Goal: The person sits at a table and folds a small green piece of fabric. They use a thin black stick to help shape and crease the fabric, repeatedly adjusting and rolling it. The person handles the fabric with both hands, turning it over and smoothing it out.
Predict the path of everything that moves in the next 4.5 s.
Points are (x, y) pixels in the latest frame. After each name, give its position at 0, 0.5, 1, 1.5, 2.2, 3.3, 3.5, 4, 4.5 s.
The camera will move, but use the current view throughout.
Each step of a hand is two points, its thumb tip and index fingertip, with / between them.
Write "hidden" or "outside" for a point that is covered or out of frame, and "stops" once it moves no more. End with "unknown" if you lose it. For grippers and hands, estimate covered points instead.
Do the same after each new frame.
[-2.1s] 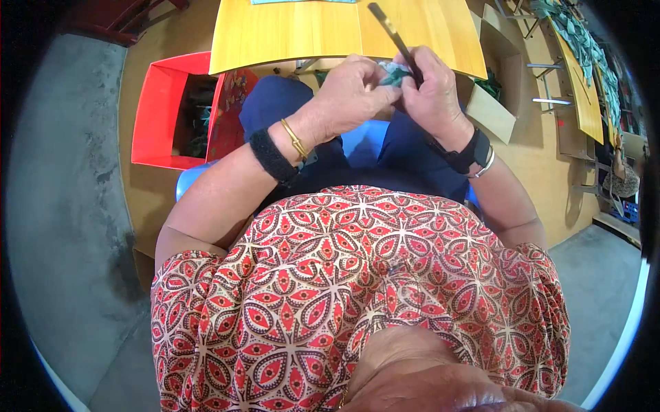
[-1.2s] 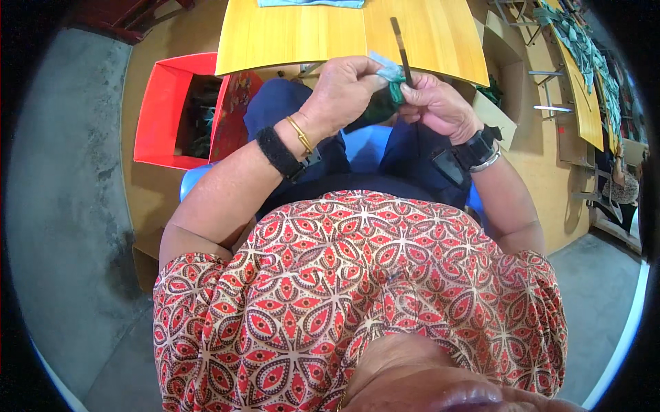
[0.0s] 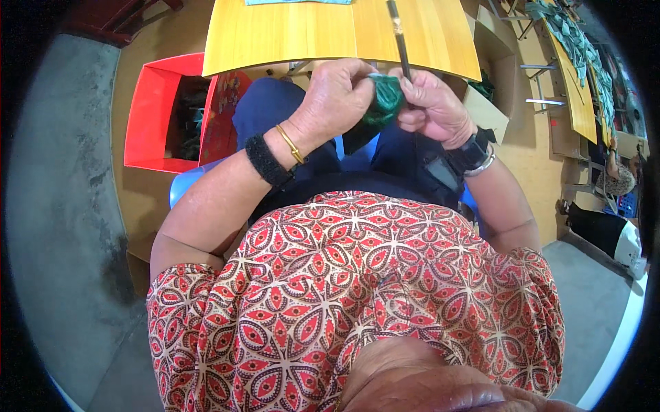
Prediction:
green fabric piece: (379, 104) (381, 114) (381, 98) (382, 103) (384, 80) (401, 103) (393, 97) (373, 85) (380, 74)
thin black stick: (404, 60) (405, 68) (421, 65) (406, 65) (422, 59) (419, 64) (420, 60) (409, 67) (413, 63)
left hand: (369, 81)/(372, 78) (390, 100)/(393, 108) (374, 81)/(376, 81) (372, 83)/(376, 84) (374, 72)/(383, 69) (397, 102)/(412, 59) (385, 79)/(392, 48) (363, 66)/(375, 50) (380, 77)/(387, 58)
right hand: (406, 82)/(394, 89) (387, 74)/(381, 73) (405, 71)/(404, 74) (403, 84)/(393, 88) (400, 74)/(398, 71) (400, 74)/(395, 71) (399, 62)/(388, 60) (386, 88)/(393, 78) (395, 78)/(388, 69)

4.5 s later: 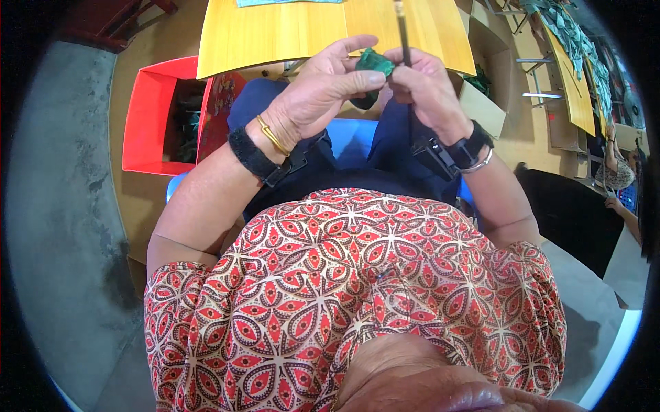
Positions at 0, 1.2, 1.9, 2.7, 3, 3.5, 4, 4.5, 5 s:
green fabric piece: (373, 69) (363, 65) (368, 69) (364, 73) (355, 79) (352, 80) (358, 80) (355, 72) (363, 72)
thin black stick: (406, 57) (389, 53) (388, 52) (403, 52) (416, 53) (401, 60) (399, 55) (394, 54) (386, 56)
left hand: (373, 72)/(379, 53) (359, 62)/(364, 59) (360, 63)/(373, 61) (370, 69)/(377, 67) (357, 63)/(367, 62) (374, 75)/(374, 74) (362, 65)/(370, 70) (361, 66)/(362, 71) (372, 70)/(370, 74)
right hand: (388, 73)/(382, 64) (376, 72)/(377, 76) (382, 74)/(381, 70) (384, 73)/(381, 74) (394, 61)/(388, 60) (380, 81)/(375, 79) (381, 75)/(374, 66) (384, 71)/(378, 66) (380, 84)/(375, 80)

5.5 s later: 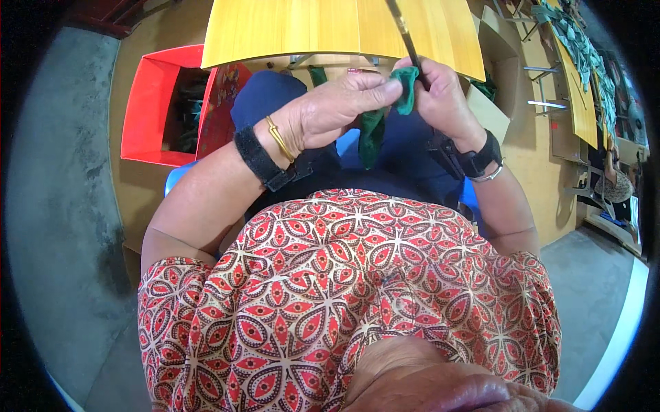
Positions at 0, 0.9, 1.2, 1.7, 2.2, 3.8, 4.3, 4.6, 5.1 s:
green fabric piece: (397, 100) (406, 55) (373, 46) (380, 47) (357, 50) (353, 42) (363, 38) (376, 53) (386, 65)
thin black stick: (412, 54) (449, 49) (447, 48) (450, 47) (423, 52) hidden hidden hidden hidden
left hand: (395, 91)/(409, 98) (369, 80)/(380, 64) (347, 39)/(347, 26) (299, 24)/(359, 44) (339, 23)/(359, 22) (378, 59)/(385, 56) (347, 13)/(367, 13) (368, 39)/(382, 40) (390, 84)/(381, 79)
right hand: (402, 76)/(396, 71) (432, 46)/(429, 45) (430, 50)/(428, 49) (439, 49)/(432, 47) (406, 70)/(399, 67) (392, 85)/(385, 73) (396, 71)/(395, 64) (398, 81)/(391, 75) (407, 76)/(396, 90)

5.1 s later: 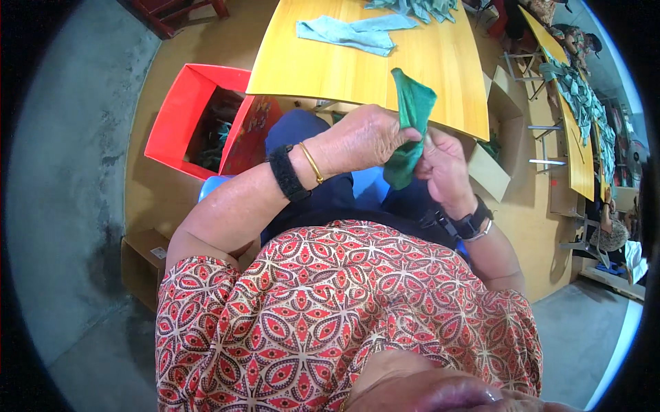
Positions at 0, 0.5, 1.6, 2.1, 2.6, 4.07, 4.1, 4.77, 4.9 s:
green fabric piece: (411, 123) (431, 100) (416, 118) (429, 99) (433, 115) (429, 108) (427, 111) (431, 122) (450, 138)
left hand: (413, 139)/(406, 133) (424, 95)/(428, 97) (396, 128)/(406, 127) (412, 113)/(419, 103) (416, 111)/(418, 107) (409, 89)/(404, 98) (408, 87)/(402, 96) (422, 122)/(418, 122) (435, 140)/(438, 132)
right hand: (426, 133)/(416, 144) (436, 126)/(430, 130) (427, 146)/(419, 149) (436, 135)/(423, 145) (434, 143)/(425, 145) (446, 138)/(427, 146) (447, 139)/(428, 148) (451, 148)/(430, 135) (455, 164)/(439, 144)

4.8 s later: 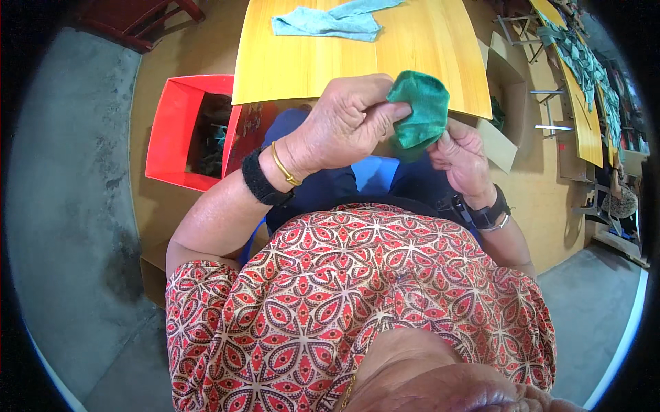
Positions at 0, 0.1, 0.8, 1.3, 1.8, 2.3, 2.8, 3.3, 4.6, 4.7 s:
green fabric piece: (419, 114) (440, 130) (425, 126) (423, 155) (420, 133) (416, 134) (422, 141) (415, 133) stops
left hand: (409, 116)/(406, 116) (425, 134)/(427, 125) (413, 114)/(412, 105) (417, 147)/(391, 143) (410, 116)/(381, 121) (407, 122)/(379, 124) (423, 142)/(408, 137) (411, 122)/(409, 113) (409, 113)/(404, 115) (409, 113)/(400, 117)
right hand: (444, 136)/(420, 124) (448, 153)/(430, 133) (444, 141)/(433, 133) (442, 161)/(420, 161) (449, 145)/(437, 153) (447, 153)/(431, 154) (441, 153)/(422, 146) (432, 149)/(423, 148) (424, 147)/(421, 124) (428, 146)/(433, 118)

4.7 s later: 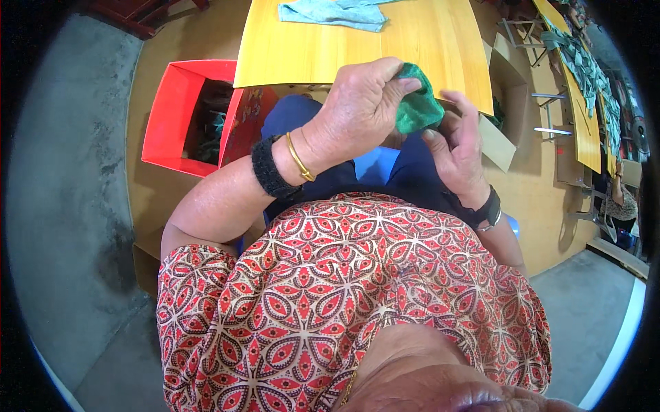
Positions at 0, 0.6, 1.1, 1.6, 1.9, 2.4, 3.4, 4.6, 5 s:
green fabric piece: (418, 102) (417, 106) (421, 120) (418, 114) (418, 106) (418, 88) (420, 103) (415, 105) (410, 91)
left hand: (416, 83)/(406, 88) (418, 85)/(408, 82) (426, 97)/(426, 104) (432, 104)/(431, 113) (424, 90)/(421, 92) (409, 72)/(409, 62) (404, 89)/(418, 85) (421, 94)/(420, 106) (414, 63)/(415, 61)
right hand: (432, 125)/(439, 96) (428, 123)/(425, 102) (421, 130)/(415, 115) (416, 128)/(410, 123) (415, 118)/(410, 107) (434, 115)/(424, 126) (432, 125)/(417, 145) (420, 126)/(408, 139) (427, 118)/(417, 124)

